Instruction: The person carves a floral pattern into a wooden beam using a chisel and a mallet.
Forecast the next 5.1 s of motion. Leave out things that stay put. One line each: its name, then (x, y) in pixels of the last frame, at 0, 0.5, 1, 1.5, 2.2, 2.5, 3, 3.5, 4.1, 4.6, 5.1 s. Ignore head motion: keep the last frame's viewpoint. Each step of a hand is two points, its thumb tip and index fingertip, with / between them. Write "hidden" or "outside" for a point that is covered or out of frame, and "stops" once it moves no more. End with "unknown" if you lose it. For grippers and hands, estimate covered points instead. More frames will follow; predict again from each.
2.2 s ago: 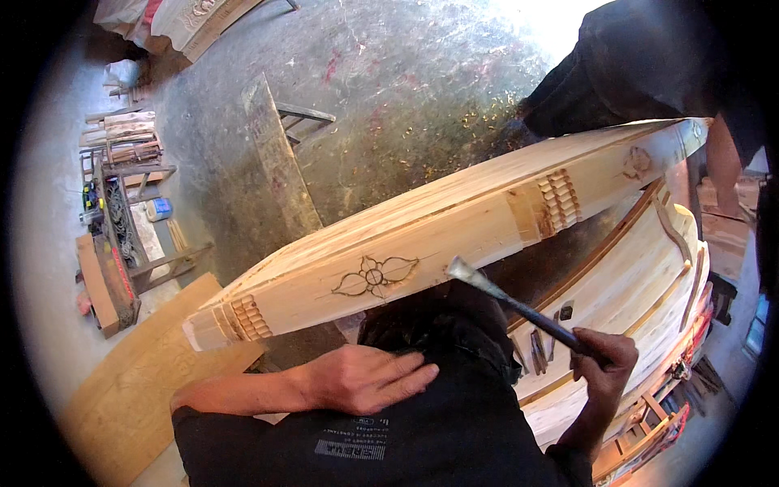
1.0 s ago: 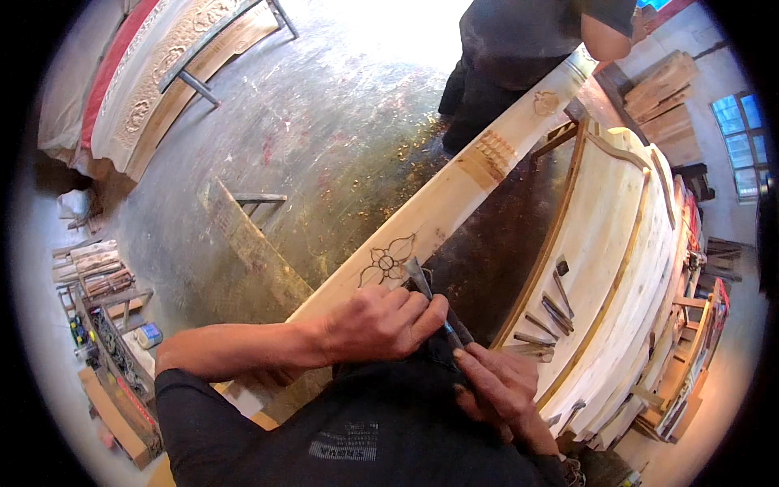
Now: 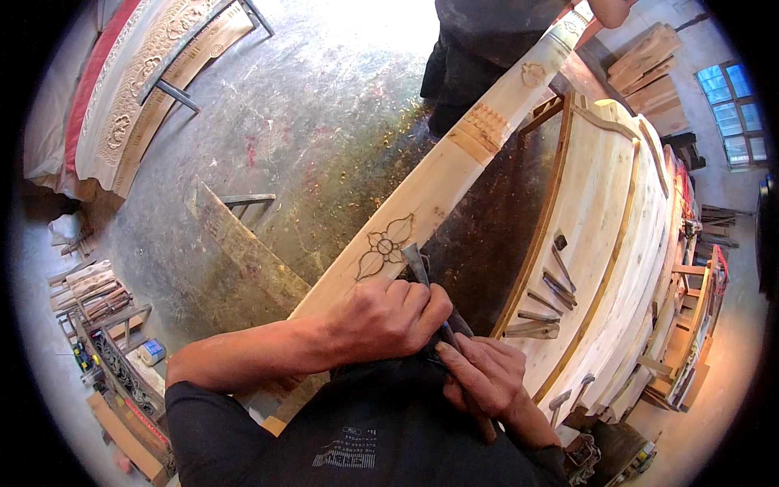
long wooden-handled chisel: (446, 334) (444, 332) (466, 327) (469, 316) (463, 312) (543, 268) (537, 290) (456, 346) (478, 360) (357, 367) (357, 374)
left hand: (423, 310)/(424, 296) (424, 307)/(423, 294) (426, 312)/(446, 289) (425, 308)/(445, 279) (423, 314)/(445, 279) (416, 303)/(429, 264) (417, 354)/(431, 326) (405, 338)/(424, 310) (400, 321)/(404, 293) (232, 445)/(290, 375) (311, 466)/(315, 391)
right hand: (445, 371)/(442, 344) (446, 368)/(438, 345) (475, 367)/(466, 343) (472, 359)/(467, 330) (480, 354)/(471, 329) (558, 315)/(545, 280) (539, 320)/(541, 298) (465, 381)/(462, 354) (437, 375)/(441, 344) (343, 400)/(310, 388) (357, 418)/(317, 411)

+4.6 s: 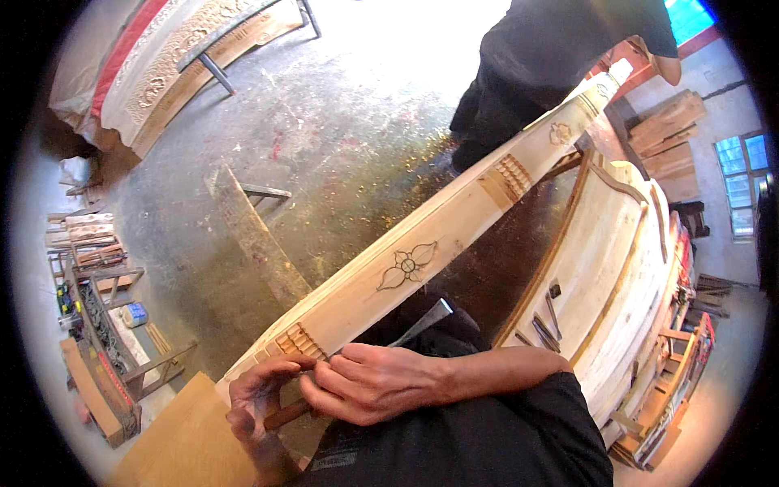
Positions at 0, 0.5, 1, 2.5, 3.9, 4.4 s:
left hand: (228, 417)/(292, 363) (301, 448)/(311, 382) (307, 460)/(323, 383) (313, 453)/(320, 388) outside/(241, 400) outside/(273, 393)
right hand: (339, 393)/(311, 377) (346, 413)/(310, 401) (355, 417)/(322, 406) (356, 416)/(322, 406) (342, 405)/(298, 394) (358, 417)/(310, 409)

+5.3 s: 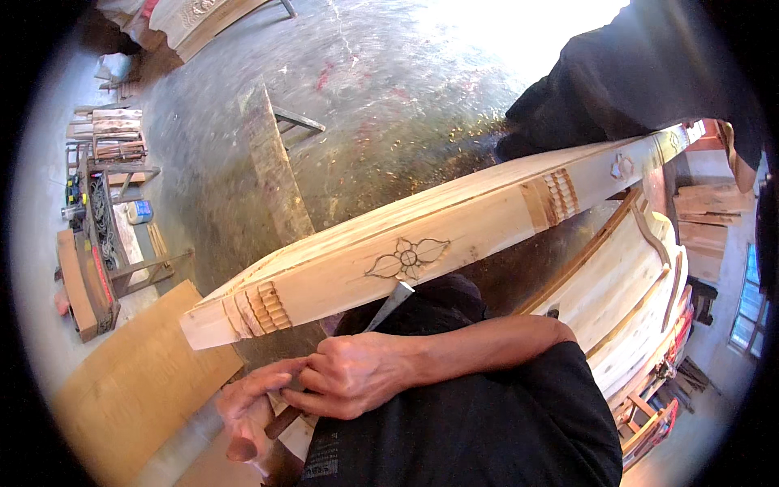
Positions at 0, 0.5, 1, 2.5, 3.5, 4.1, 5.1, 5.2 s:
long wooden-handled chisel: (342, 357) (357, 365) (365, 366) (355, 371) (336, 355) (318, 336) (368, 378) (374, 378)
left hand: (224, 461)/(287, 378) (249, 486)/(282, 400) outside/(298, 409) (312, 365)/(310, 342) (337, 369)/(308, 346) (328, 398)/(272, 354) (277, 347)/(262, 310) (309, 331)/(285, 308)
right hand: (321, 401)/(293, 385) (347, 409)/(321, 398) (357, 410)/(338, 399) (339, 410)/(301, 399) (313, 393)/(276, 377) (290, 374)/(263, 347) (340, 414)/(312, 400) (346, 414)/(319, 400)

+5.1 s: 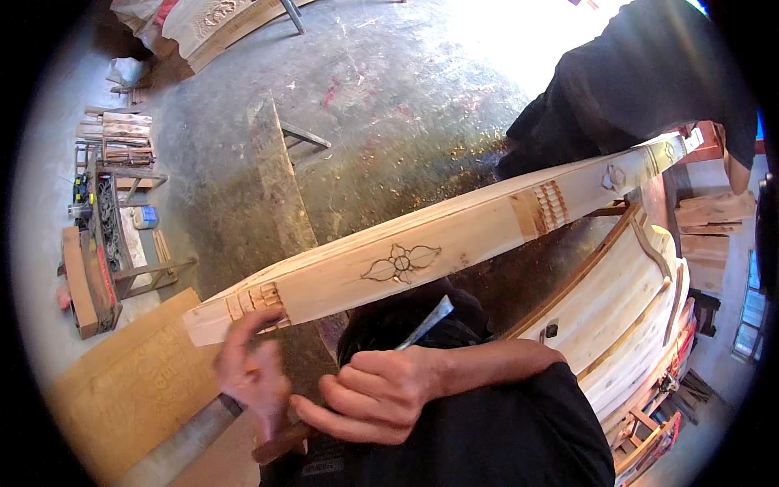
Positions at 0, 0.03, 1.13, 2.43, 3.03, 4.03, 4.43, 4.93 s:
long wooden-handled chisel: (362, 375) (367, 376) (521, 352) (403, 381) (386, 377) (395, 388) stops
left hand: (276, 342)/(264, 309) (307, 330)/(286, 308) (358, 362)/(393, 344) (375, 345)/(400, 341) (363, 339)/(391, 336) (396, 390)/(398, 380) stops
right hand: (333, 409)/(306, 393) (339, 410)/(313, 394) (536, 393)/(518, 297) (400, 416)/(410, 390) (378, 413)/(390, 389) (378, 451)/(402, 434) (392, 446)/(402, 427) (396, 445)/(402, 423)

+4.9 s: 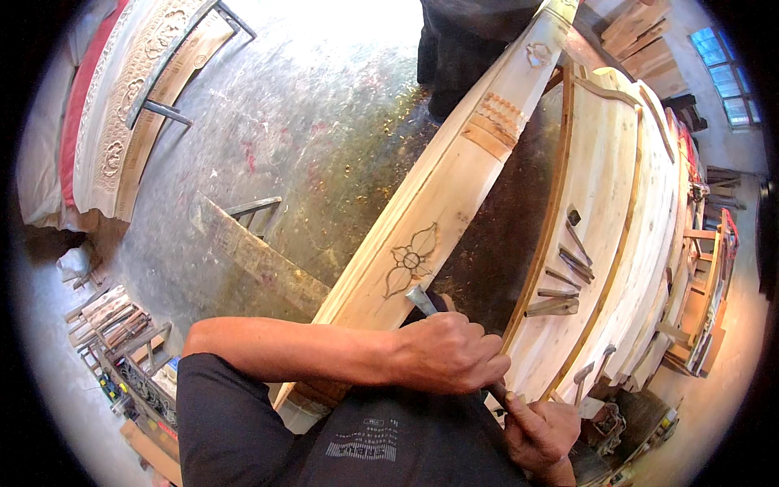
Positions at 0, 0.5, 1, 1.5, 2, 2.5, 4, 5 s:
long wooden-handled chisel: (477, 369) (482, 365) (493, 364) (486, 358) (490, 349) (501, 331) (512, 331) (521, 299)
left hand: (483, 372)/(478, 362) (487, 367)/(482, 359) (490, 377)/(499, 363) (486, 376)/(493, 360) (493, 370)/(499, 351) (495, 352)/(531, 321) (489, 349)/(533, 316) (494, 328)/(532, 288)
right hand: (516, 412)/(508, 393) (520, 405)/(511, 386) (536, 406)/(539, 386) (524, 400)/(523, 383) (526, 390)/(528, 374) (545, 362)/(543, 343) (550, 357)/(552, 338) (570, 311)/(567, 290)

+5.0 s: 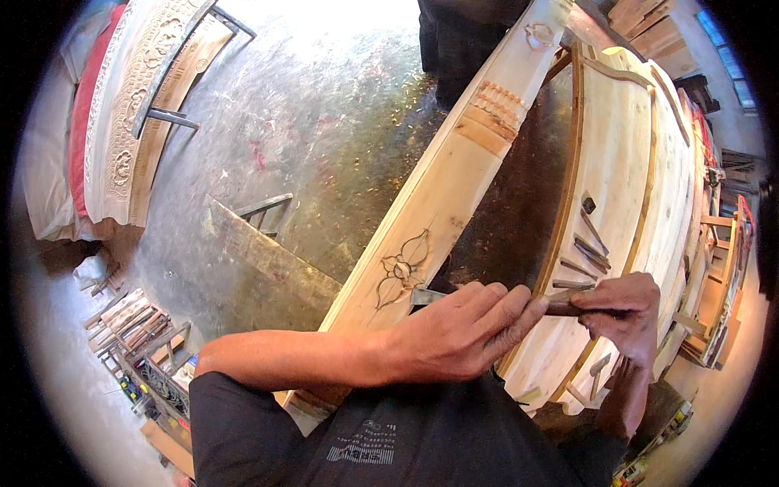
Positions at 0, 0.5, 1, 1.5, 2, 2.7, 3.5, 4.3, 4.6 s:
long wooden-handled chisel: (523, 306) (519, 319) (518, 313) (513, 301) (591, 214) (468, 384) (434, 390) (428, 385) (428, 386)
left hand: (494, 337)/(534, 297) (493, 348)/(534, 312) (493, 343)/(530, 303) (491, 335)/(528, 291) (464, 379)/(498, 347) (411, 358)/(443, 337) (411, 355)/(421, 336) (405, 362)/(415, 349) (406, 365)/(415, 348)
right hand: (577, 318)/(574, 295) (570, 334)/(567, 317) (569, 321)/(565, 306) (566, 310)/(562, 292) (624, 275)/(619, 258) (511, 429)/(510, 417) (432, 423)/(431, 409) (418, 430)/(417, 409) (414, 436)/(414, 409)

